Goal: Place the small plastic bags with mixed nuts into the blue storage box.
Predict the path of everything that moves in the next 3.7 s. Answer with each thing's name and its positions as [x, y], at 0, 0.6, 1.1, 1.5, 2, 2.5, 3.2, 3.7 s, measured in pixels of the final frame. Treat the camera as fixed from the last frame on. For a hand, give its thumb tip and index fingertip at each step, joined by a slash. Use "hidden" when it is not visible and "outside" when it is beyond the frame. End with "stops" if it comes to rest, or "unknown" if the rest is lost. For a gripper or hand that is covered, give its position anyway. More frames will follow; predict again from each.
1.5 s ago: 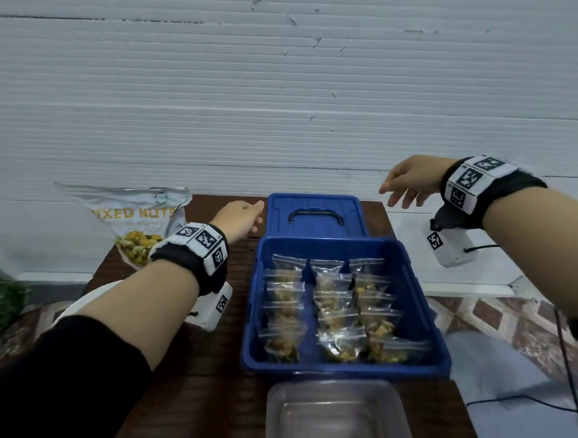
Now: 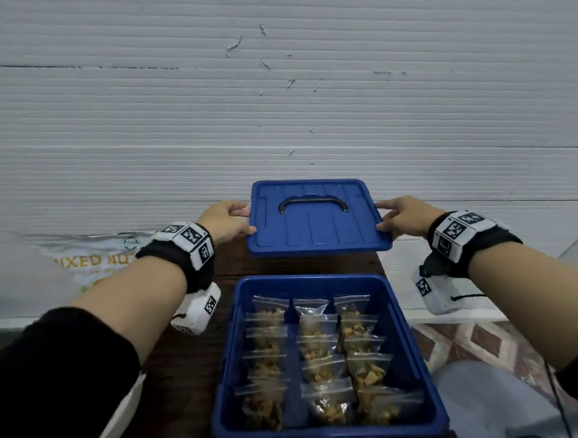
blue lid with black handle: [316, 216] [321, 319] [328, 347] [323, 311] [320, 291] [321, 296] stops
blue storage box: [323, 359] [323, 359] [325, 369] [321, 349] [320, 336] [320, 357] stops
clear plastic container: outside outside outside outside outside outside [320, 417] [318, 398]
left hand: [250, 234]/[242, 211] [227, 356]/[219, 310] [233, 378]/[226, 346] [238, 337]/[236, 310] [242, 312]/[238, 288] [216, 415]/[217, 403] outside/[186, 433] outside/[184, 435]
right hand: [377, 229]/[373, 207] [407, 339]/[400, 297] [419, 380]/[411, 333] [406, 339]/[402, 299] [392, 309]/[397, 279] outside/[401, 437] outside/[377, 431] [379, 422]/[382, 408]

